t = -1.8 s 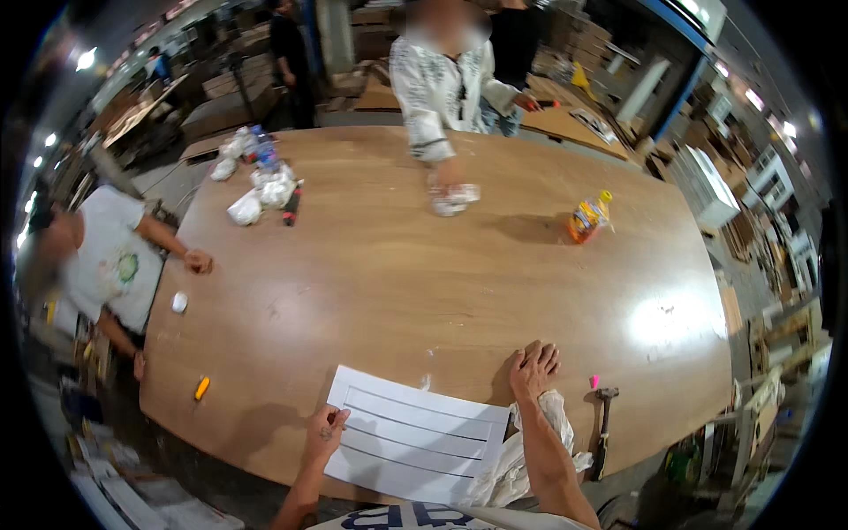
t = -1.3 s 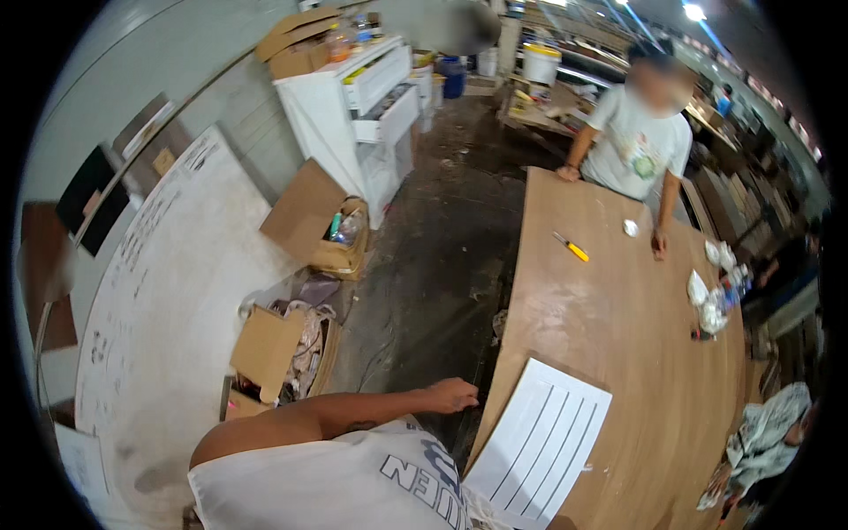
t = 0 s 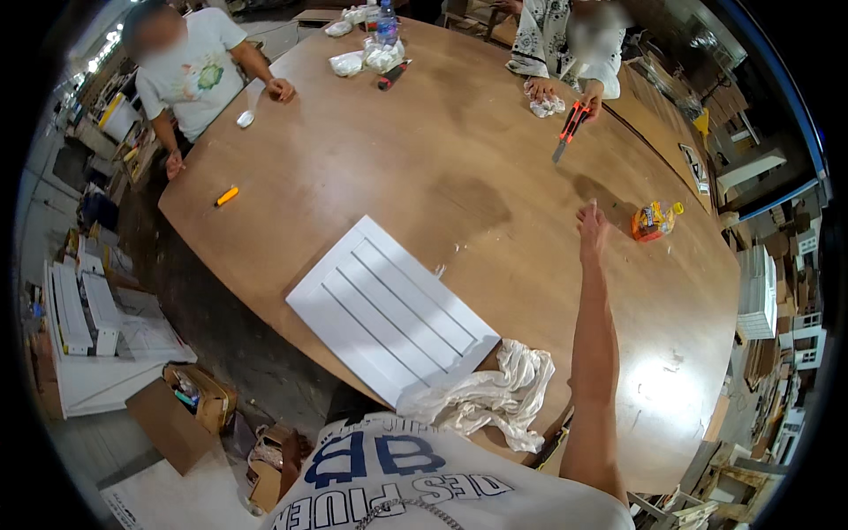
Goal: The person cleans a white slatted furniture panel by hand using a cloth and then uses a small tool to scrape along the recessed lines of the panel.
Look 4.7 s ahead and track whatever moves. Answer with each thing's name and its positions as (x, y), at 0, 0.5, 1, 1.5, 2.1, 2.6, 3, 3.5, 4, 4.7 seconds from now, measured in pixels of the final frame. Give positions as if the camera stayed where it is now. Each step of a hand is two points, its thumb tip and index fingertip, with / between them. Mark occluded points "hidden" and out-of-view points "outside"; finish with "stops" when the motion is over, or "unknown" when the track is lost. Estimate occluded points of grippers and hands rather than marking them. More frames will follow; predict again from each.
orange and black utility knife: (572, 125) (579, 136) (404, 362) (425, 394) (390, 395) (403, 333) (406, 239) (421, 294) (442, 316) (422, 326)
small metal knife blade: (559, 151) (558, 161) (445, 360) (443, 337) (373, 327) (396, 280) (483, 354) (542, 346) (627, 342) (627, 342)
small black knife slider: hidden hidden hidden hidden hidden hidden (483, 369) (528, 363) (520, 346) (446, 367)
left hand: (295, 426)/(303, 438) (269, 377)/(279, 391) (377, 378)/(364, 356) (415, 415)/(407, 421) (365, 342)/(404, 355) (372, 277)/(417, 293) (365, 191)/(405, 202) (393, 253)/(422, 263) (416, 259)/(451, 275) (369, 268)/(432, 275)
right hand: (586, 202)/(586, 204) (549, 158)/(545, 164) (454, 364)/(461, 366) (447, 358)/(414, 360) (400, 365)/(381, 401) (410, 330)/(389, 334) (488, 344)/(475, 349) (541, 353)/(534, 345) (522, 350)/(520, 332) (450, 378)/(447, 379)

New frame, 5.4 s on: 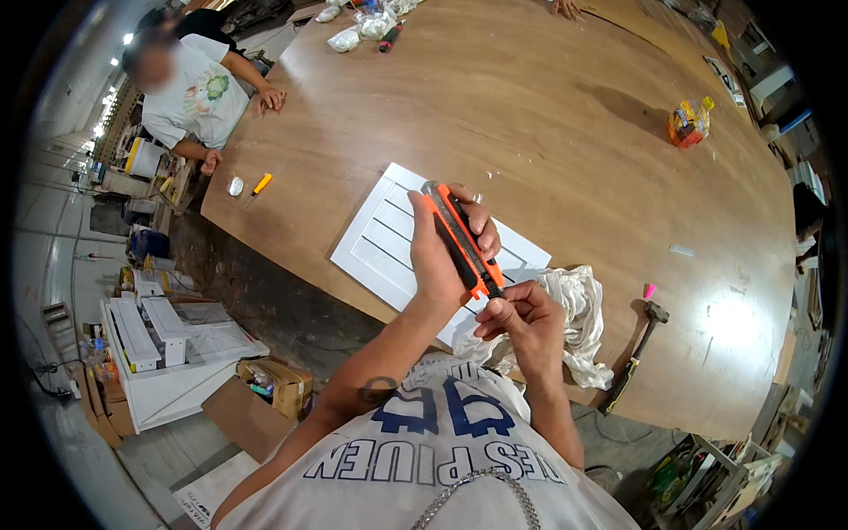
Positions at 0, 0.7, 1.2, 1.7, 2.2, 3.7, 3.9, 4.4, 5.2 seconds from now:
white slatted panel: (417, 249) (417, 249) (417, 249) (430, 257) (436, 254) (435, 273) (438, 269) (444, 267) (448, 262)
orange and black utility knife: (462, 241) (564, 228) (570, 240) stops
small metal knife blade: (681, 250) (681, 250) (677, 271) (683, 260) (536, 259) (448, 276) (437, 278) (480, 293) (485, 298)
left hand: (407, 188)/(465, 193) (436, 263)/(461, 267) (329, 298)/(346, 301) (422, 285)/(391, 267) (379, 246)/(357, 228) (458, 246)/(485, 213) stops
right hand: (492, 298)/(494, 300) (564, 244)/(567, 260) (678, 277)/(682, 266) (686, 268)/(692, 266) (558, 262)/(560, 263) (441, 285)/(444, 279) (445, 285)/(447, 282) (467, 291)/(472, 279) (475, 294)/(480, 288)

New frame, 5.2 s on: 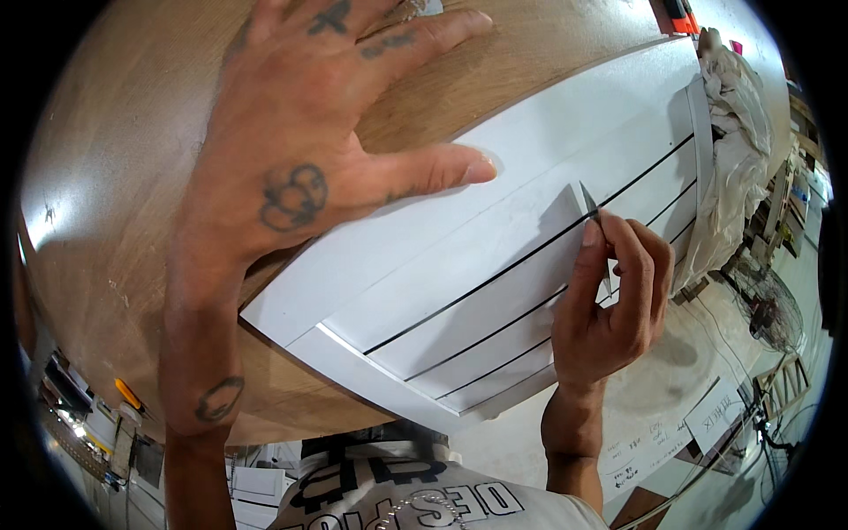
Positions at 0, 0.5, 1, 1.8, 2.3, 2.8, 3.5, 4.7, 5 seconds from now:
white slatted panel: (510, 245) (503, 249) (504, 247) (508, 247) (503, 248) (502, 252) (500, 245) (557, 235) (543, 240)
small metal knife blade: (590, 204) (540, 221) (528, 243) (552, 232) (541, 251) (568, 231) (552, 232) (540, 242) (473, 267)
left hand: (467, 175)/(474, 22) (455, 164)/(437, 28) (491, 166)/(474, 17) (462, 178)/(476, 21) (457, 171)/(477, 28) (474, 179)/(499, 33) (475, 172)/(495, 30) (396, 159)/(427, 28) (396, 163)/(429, 29)
right hand: (589, 229)/(599, 214) (542, 247)/(550, 236) (532, 262)/(540, 249) (554, 261)/(565, 245) (563, 265)/(566, 254) (571, 260)/(581, 237) (553, 264)/(559, 247) (538, 261)/(562, 245) (514, 303)/(519, 261)

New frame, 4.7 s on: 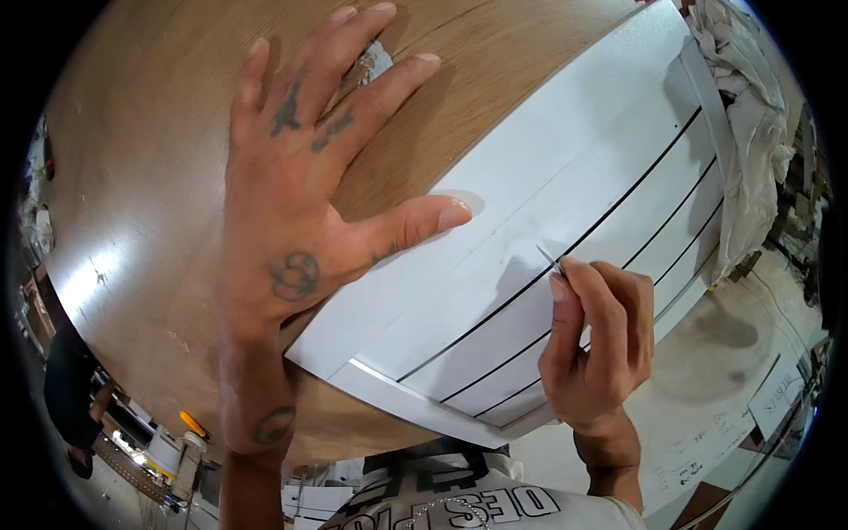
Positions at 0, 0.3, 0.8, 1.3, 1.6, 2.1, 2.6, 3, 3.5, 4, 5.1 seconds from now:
white slatted panel: (563, 252) (550, 258) (544, 264) (544, 261) (544, 260) hidden hidden hidden hidden hidden (539, 260)
small metal knife blade: (550, 260) (487, 292) (534, 244) (515, 250) (515, 242) (539, 214) (486, 257) (519, 234) (484, 276) (497, 260) hidden
right hand: (552, 278)/(569, 261) (533, 321)/(527, 283) (550, 288)/(547, 256) (535, 282)/(534, 263) (544, 266)/(540, 253) (546, 256)/(547, 236) (533, 268)/(530, 248) (543, 269)/(539, 250) (539, 284)/(530, 272) (518, 301)/(505, 285) (620, 316)/(639, 311)

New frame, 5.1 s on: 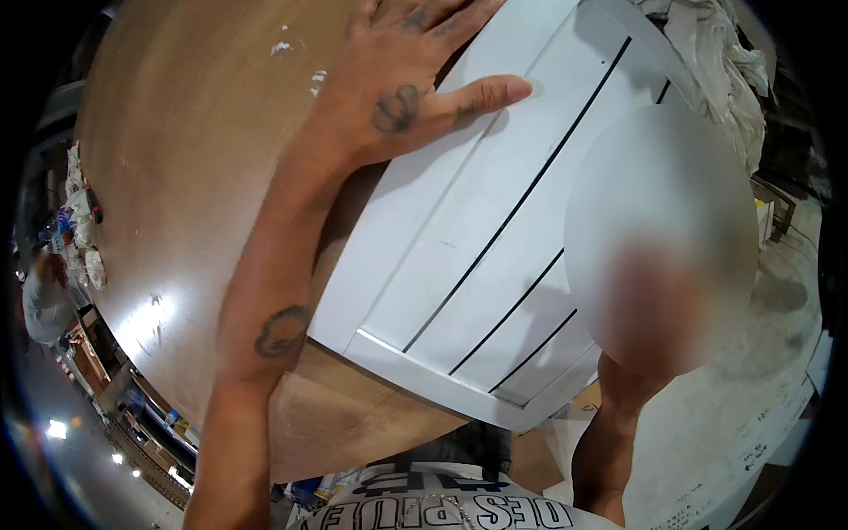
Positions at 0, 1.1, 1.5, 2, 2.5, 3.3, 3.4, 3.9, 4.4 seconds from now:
white slatted panel: (523, 225) (536, 215) (530, 214) (537, 221) (531, 220) (536, 219) (537, 219) (558, 205) (551, 191)
small metal knife blade: hidden (571, 272) (662, 238) (629, 274) (601, 242) (598, 241) (603, 243) (670, 196) (626, 28)
left hand: (517, 105)/(473, 4) (498, 85)/outside (536, 90)/outside (543, 92)/outside (534, 75)/outside (543, 106)/outside (530, 99)/outside (516, 98)/(497, 8) (517, 91)/(499, 13)
right hand: (618, 263)/(632, 251) (599, 301)/(597, 276) (660, 267)/(671, 251) (608, 296)/(630, 281) (583, 262)/(588, 268) (585, 260)/(589, 271) (593, 260)/(597, 270) (663, 215)/(669, 221) (647, 46)/(647, 34)

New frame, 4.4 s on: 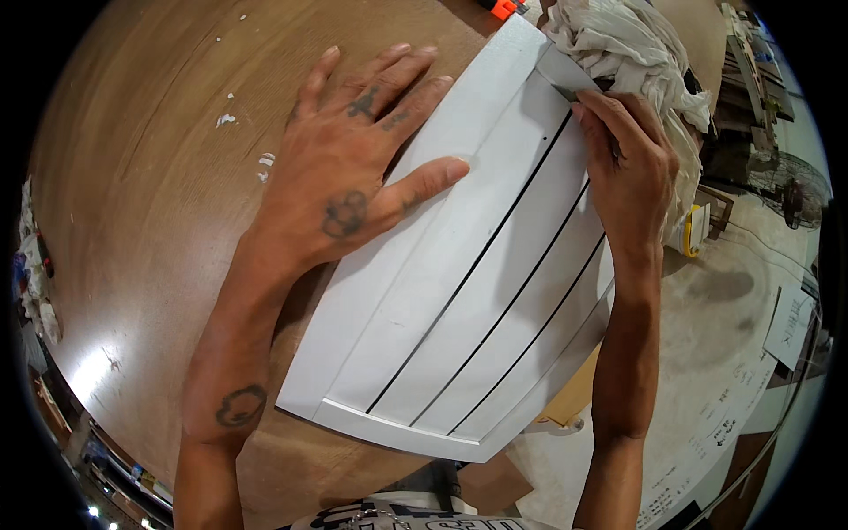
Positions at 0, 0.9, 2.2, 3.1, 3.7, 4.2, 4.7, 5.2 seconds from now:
white slatted panel: (484, 265) (448, 309) (440, 315) (438, 316) (441, 322) (445, 307) (459, 286) (448, 308)
small metal knife blade: (567, 93) (445, 336) (429, 353) (360, 393) (471, 226) (466, 179) (371, 449) (583, 396)
left hand: (453, 170)/(440, 83) (459, 156)/(439, 54) (448, 158)/(433, 65) (455, 164)/(443, 60) (452, 153)/(435, 62) (428, 120)/(429, 65) (427, 121)/(426, 71) (410, 111)/(401, 58)
right hand: (586, 109)/(588, 98) (450, 376)/(439, 355) (456, 390)/(431, 369) (401, 386)/(389, 375) (475, 276)/(468, 262) (496, 187)/(494, 180) (418, 455)/(404, 443) (582, 409)/(578, 392)

